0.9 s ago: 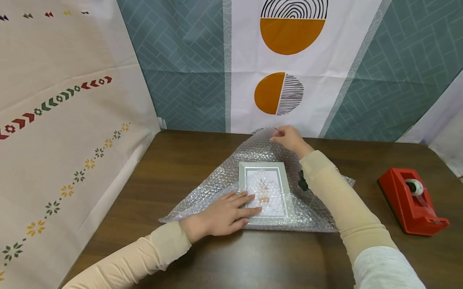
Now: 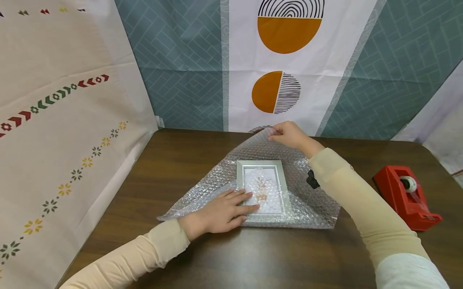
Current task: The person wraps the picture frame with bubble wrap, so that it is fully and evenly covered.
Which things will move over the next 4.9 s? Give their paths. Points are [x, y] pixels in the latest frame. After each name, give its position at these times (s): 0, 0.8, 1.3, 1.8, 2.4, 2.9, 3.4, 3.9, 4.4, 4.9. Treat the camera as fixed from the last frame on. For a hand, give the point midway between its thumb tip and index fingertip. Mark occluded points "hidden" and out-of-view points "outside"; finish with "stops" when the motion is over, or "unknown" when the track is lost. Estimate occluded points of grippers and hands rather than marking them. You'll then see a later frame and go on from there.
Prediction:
right hand: [272, 139] [271, 154] [272, 166] [271, 177] [270, 183] [271, 187] [272, 189] [273, 190] [274, 191] [293, 181]

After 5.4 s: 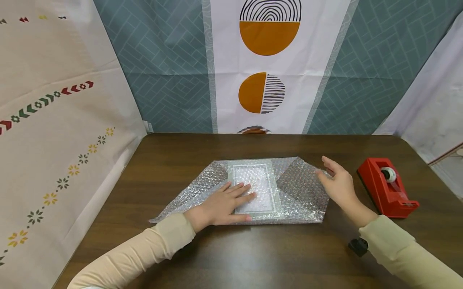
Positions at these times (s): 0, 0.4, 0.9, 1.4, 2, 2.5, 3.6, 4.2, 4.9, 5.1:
right hand: [318, 163] [335, 170] [334, 178] [324, 179] [325, 172] [321, 165] [293, 156] [269, 161] [253, 171] [250, 174]

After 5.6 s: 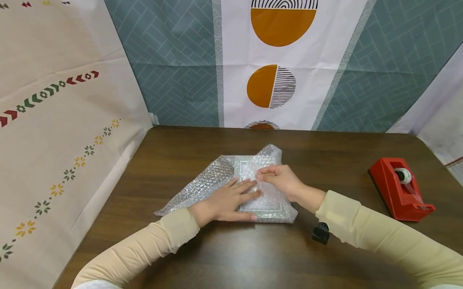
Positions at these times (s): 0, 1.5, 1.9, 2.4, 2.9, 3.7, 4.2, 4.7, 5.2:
left hand: [257, 205] [248, 196] [246, 195] stops
right hand: [256, 175] [259, 181] [278, 196] [282, 209] [279, 215] [283, 160] [272, 150] [271, 152] [267, 154]

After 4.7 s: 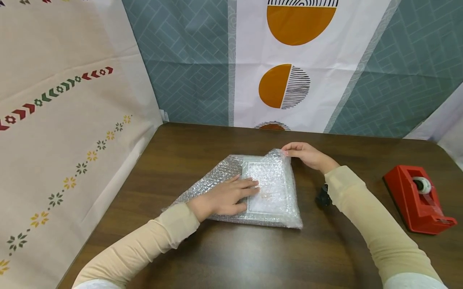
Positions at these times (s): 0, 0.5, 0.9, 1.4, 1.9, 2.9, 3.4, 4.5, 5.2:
right hand: [281, 153] [278, 156] [277, 157] [275, 178] [272, 191] [269, 192] [267, 194] [256, 205] [257, 205]

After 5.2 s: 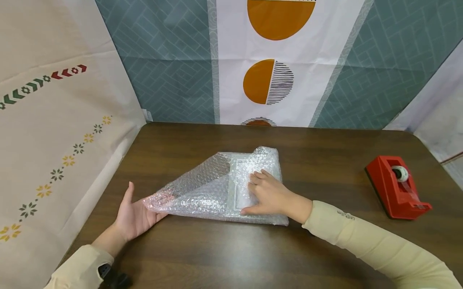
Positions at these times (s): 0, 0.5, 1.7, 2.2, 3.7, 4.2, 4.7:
left hand: [146, 185] [161, 196] [187, 205] [192, 203] unknown

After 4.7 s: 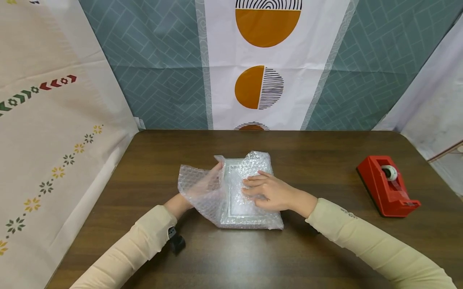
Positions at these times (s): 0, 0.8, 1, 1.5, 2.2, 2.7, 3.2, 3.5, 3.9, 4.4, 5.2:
clear bubble wrap sheet: [239, 193] [244, 193] [246, 193] [247, 193] [250, 193] stops
left hand: [225, 176] [226, 179] [226, 178] [231, 175] [233, 179] [240, 181] [241, 184] [242, 185] [241, 185] [241, 183] [232, 170]
right hand: [247, 195] [248, 197] [248, 197] [248, 198] [253, 185] [254, 182] [256, 182] [256, 176] [254, 218] [262, 226] [263, 230]

